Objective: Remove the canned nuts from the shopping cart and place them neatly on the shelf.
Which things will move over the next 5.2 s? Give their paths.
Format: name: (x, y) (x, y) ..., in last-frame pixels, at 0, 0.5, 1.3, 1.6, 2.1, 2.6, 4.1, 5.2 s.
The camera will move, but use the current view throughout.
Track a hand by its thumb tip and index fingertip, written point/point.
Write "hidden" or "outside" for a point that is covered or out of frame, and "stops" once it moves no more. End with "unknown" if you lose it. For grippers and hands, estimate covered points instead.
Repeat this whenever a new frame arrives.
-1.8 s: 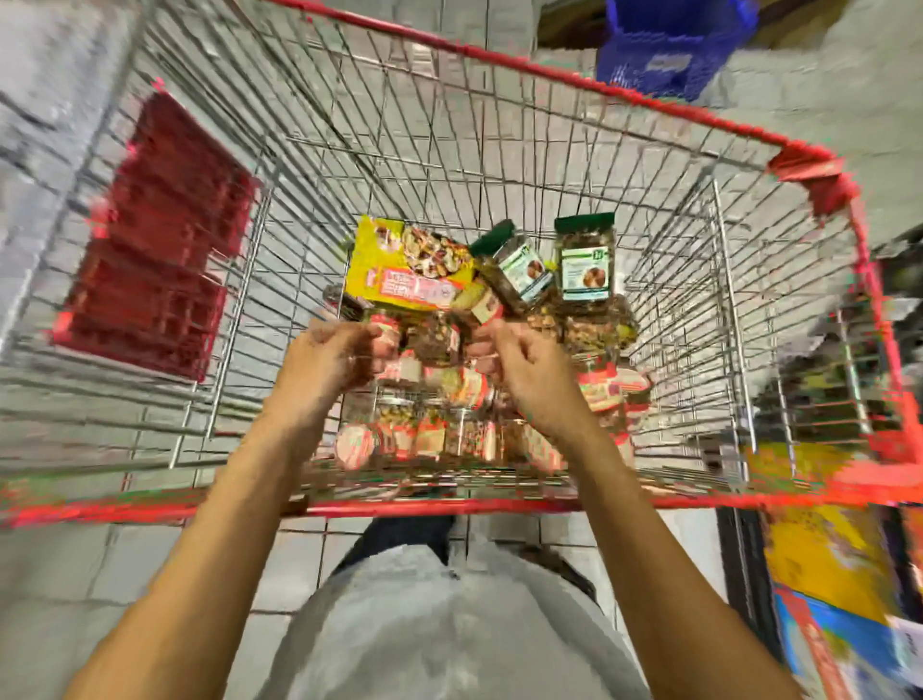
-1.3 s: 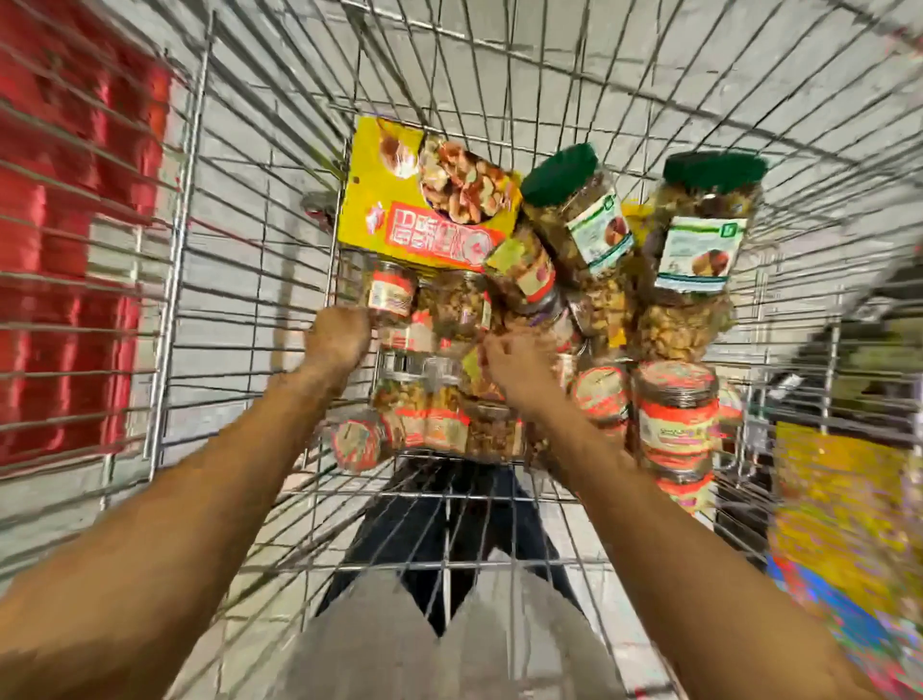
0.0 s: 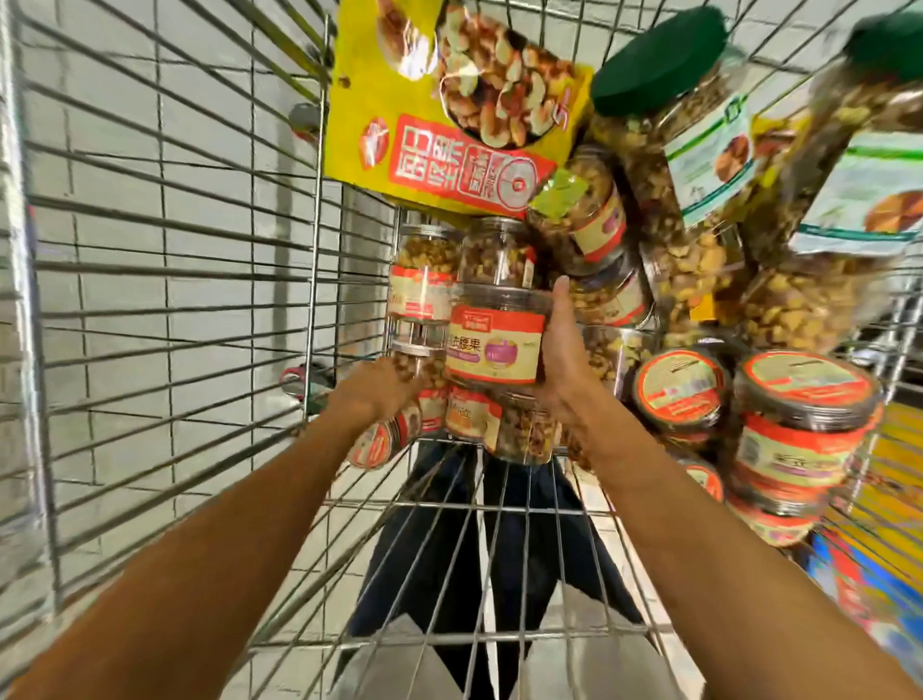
cashew jar with red and yellow label: (498, 336) (561, 280) hidden hidden outside outside outside outside
cashew jar with red and yellow label: (379, 433) (387, 388) hidden hidden hidden outside outside outside
left hand: (432, 373)/(402, 387) (441, 353)/(416, 369) unknown
right hand: (555, 280)/(490, 307) (693, 220)/(567, 228) unknown

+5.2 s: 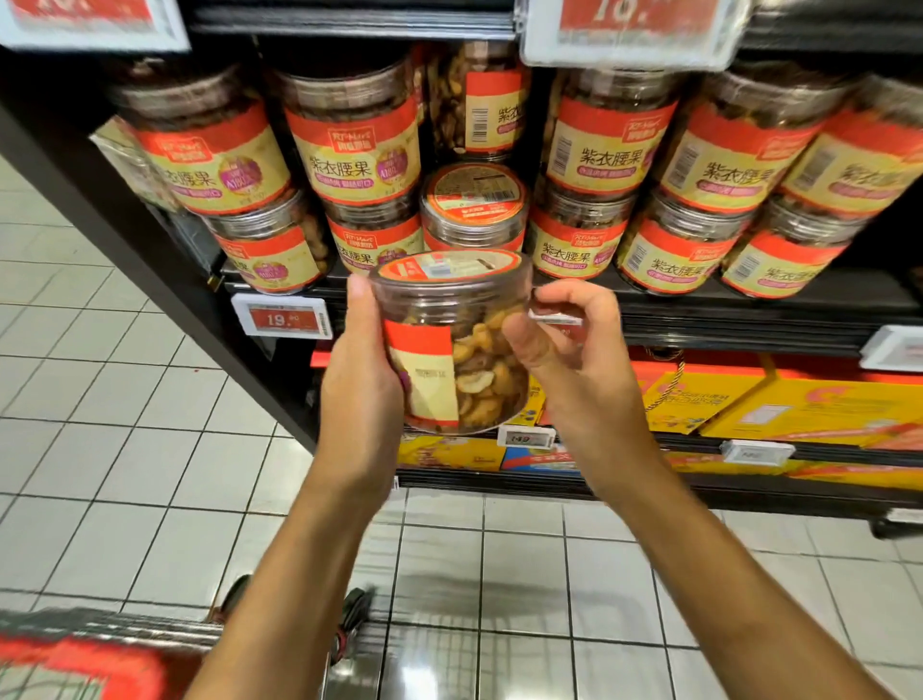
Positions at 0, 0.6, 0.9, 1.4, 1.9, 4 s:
cashew jar with red and yellow label: (453, 341) (448, 188) (476, 164) (484, 146) stops
left hand: (370, 264)/(438, 278) (331, 211)/(391, 185) (388, 183)/(419, 147) (414, 221)/(431, 194) (396, 303)/(414, 276) outside
right hand: (493, 331)/(521, 295) (548, 183)/(522, 134) (532, 173)/(537, 152) (524, 227)/(530, 196) (518, 301)/(504, 282) outside

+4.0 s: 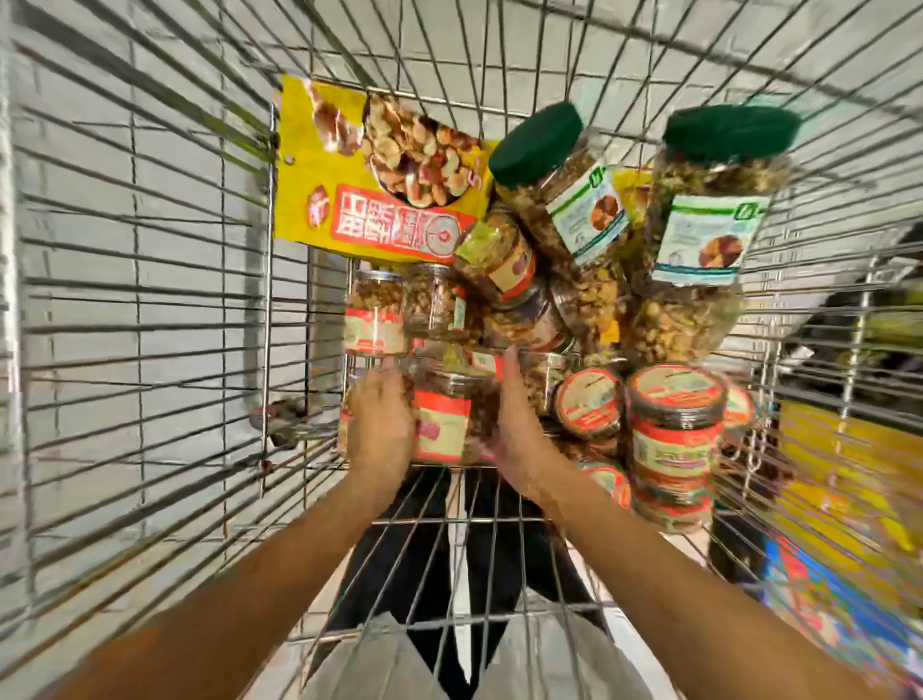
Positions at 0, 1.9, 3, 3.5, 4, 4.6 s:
cashew jar with red and yellow label: (451, 416) outside hidden outside outside outside

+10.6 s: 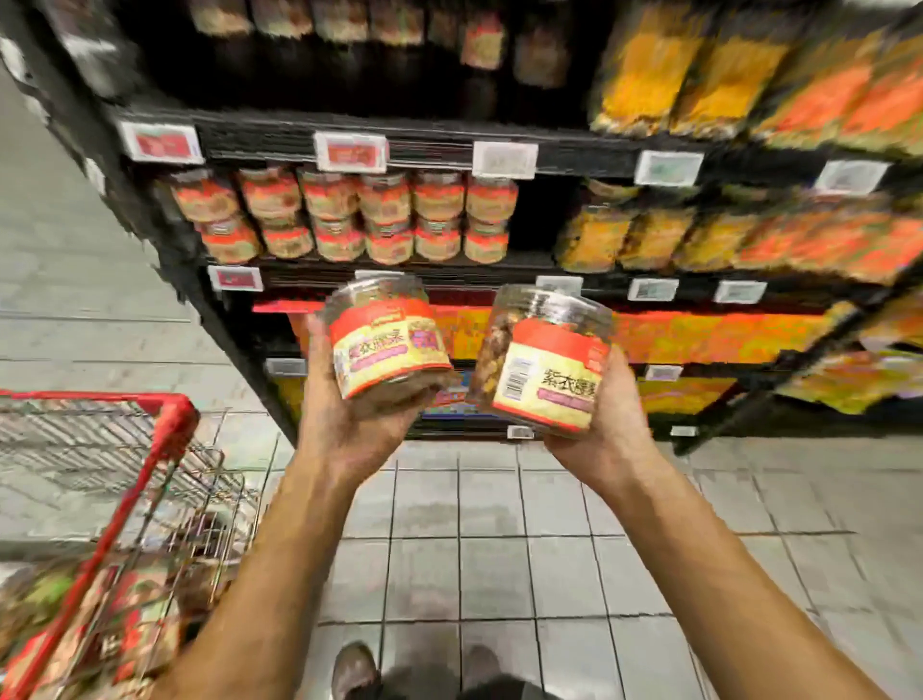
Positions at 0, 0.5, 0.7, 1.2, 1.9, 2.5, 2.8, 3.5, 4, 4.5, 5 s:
cashew jar with red and yellow label: (387, 341) (480, 298) (480, 282) (491, 284) (444, 271) (441, 238) (444, 240) (444, 248) stops
cashew jar with red and yellow label: (544, 359) (601, 308) (585, 296) (572, 285) (525, 285) (512, 301) (510, 285) (491, 271) (446, 239) (452, 196) (447, 201)
left hand: (319, 316)/(409, 320) (443, 246)/(500, 273) (455, 238)/(498, 264) (470, 251)/(507, 272) (452, 245)/(435, 243) (464, 241)/(418, 225) (454, 287)/(446, 261) (433, 246)/(450, 250) (445, 224)/(425, 232) (420, 186)/(433, 173) (427, 220)/(429, 203)
right hand: (583, 330)/(531, 329) (631, 290)/(601, 286) (619, 283)/(586, 276) (596, 268)/(568, 271) (543, 279)/(528, 279) (534, 292)/(515, 288) (528, 279)/(513, 278) (515, 249)/(485, 253) (489, 250)/(467, 243) (487, 203)/(467, 201) (470, 211)/(457, 208)

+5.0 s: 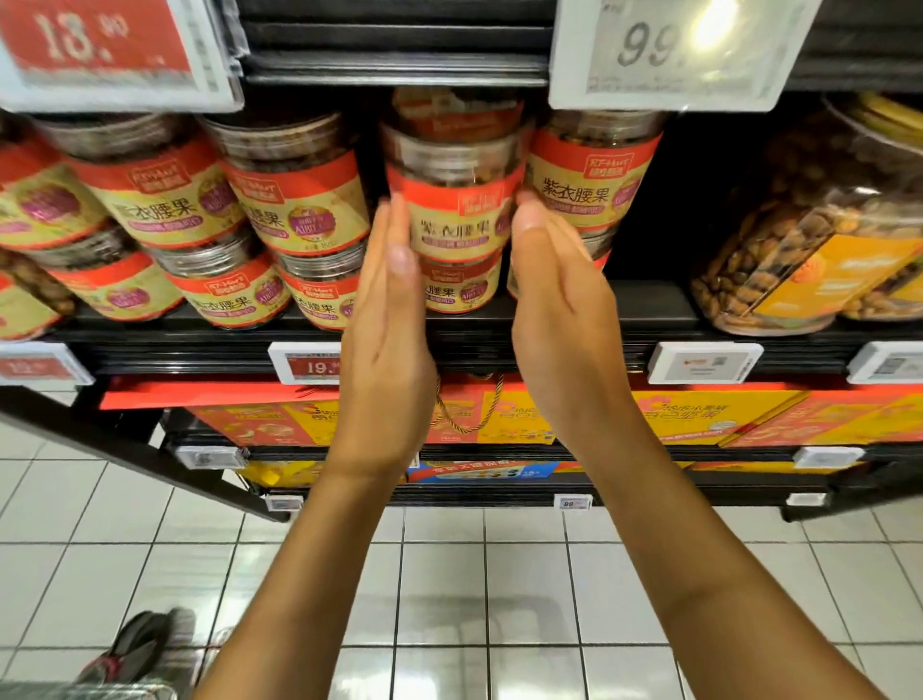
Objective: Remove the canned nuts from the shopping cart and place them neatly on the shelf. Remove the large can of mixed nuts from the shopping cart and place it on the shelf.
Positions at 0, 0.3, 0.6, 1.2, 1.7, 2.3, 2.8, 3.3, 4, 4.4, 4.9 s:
cashew jar with red and yellow label: (454, 191) (451, 169) (450, 162) hidden hidden hidden hidden hidden hidden hidden hidden
left hand: (397, 250)/(408, 193) (381, 233)/(402, 192) (361, 246)/(383, 217) unknown
right hand: (522, 218)/(482, 205) (531, 214)/(477, 245) (539, 226)/(488, 265) unknown

